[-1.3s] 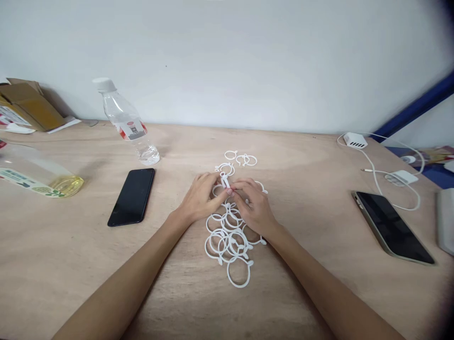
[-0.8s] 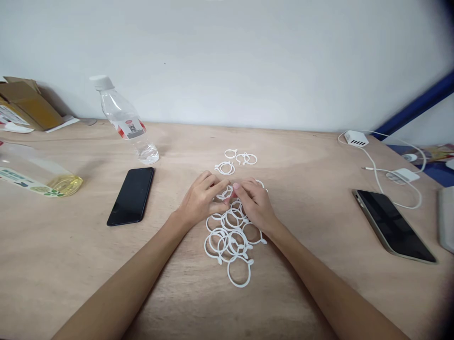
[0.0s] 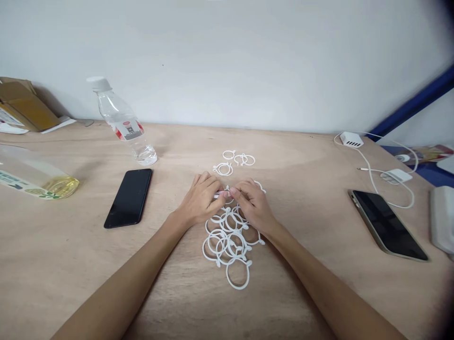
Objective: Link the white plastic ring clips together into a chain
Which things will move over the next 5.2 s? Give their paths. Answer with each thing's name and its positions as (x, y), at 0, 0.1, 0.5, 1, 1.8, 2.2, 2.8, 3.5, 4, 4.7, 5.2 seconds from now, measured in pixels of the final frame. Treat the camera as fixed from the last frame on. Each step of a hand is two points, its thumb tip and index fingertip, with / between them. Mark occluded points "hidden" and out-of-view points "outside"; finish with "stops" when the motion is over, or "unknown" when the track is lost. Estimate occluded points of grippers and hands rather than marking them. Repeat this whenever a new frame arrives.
white plastic ring clip: (221, 169) (221, 169) (221, 169) (218, 171) (209, 179) (213, 178) (214, 182) (215, 184) hidden hidden hidden
white plastic ring clip: (226, 170) (226, 170) (226, 170) (226, 170) (226, 170) (226, 170) (226, 170) (225, 166) (222, 168) (221, 178) (222, 188)
left hand: (226, 192)/(221, 197) (225, 192)/(220, 197) (227, 197)/(225, 194) (224, 188)/(224, 188) (219, 177)/(221, 185) (213, 173)/(217, 190) (221, 180)/(212, 193) (221, 182)/(210, 193) (232, 195)/(221, 191) (222, 186)/(224, 185) (229, 193)/(223, 187)
right hand: (231, 188)/(233, 200) (231, 188)/(234, 201) (227, 167)/(224, 160) (221, 166)/(219, 165) (218, 177)/(215, 181) (216, 176)/(216, 182) (217, 171)/(218, 181) (229, 171)/(226, 171) (229, 174)/(226, 174) (217, 188)/(216, 187) (227, 173)/(236, 193)

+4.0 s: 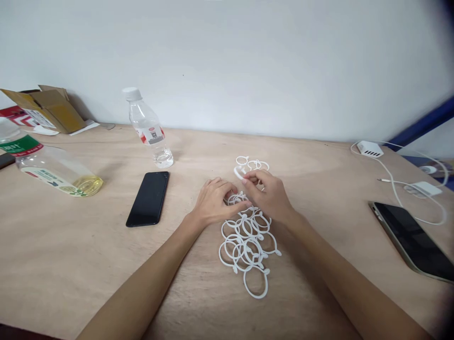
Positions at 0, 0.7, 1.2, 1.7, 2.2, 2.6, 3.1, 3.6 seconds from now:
white plastic ring clip: (240, 174) (239, 184) (239, 194) hidden hidden hidden hidden hidden
white plastic ring clip: (253, 165) (253, 165) (253, 165) (253, 165) (257, 163) (257, 175) (242, 186) (240, 191)
left hand: (248, 202)/(237, 196) (240, 192)/(240, 191) (245, 199)/(239, 193) (246, 201)/(237, 197) (244, 202)/(239, 194) (249, 204)/(244, 188) (241, 193)/(237, 199) (231, 187)/(228, 199)
right hand: (246, 181)/(243, 180) (235, 194)/(233, 192) (245, 179)/(253, 199) (254, 172)/(260, 189) (256, 167)/(252, 167) (261, 168)/(258, 168) (250, 180)/(246, 186) (247, 180)/(253, 204)

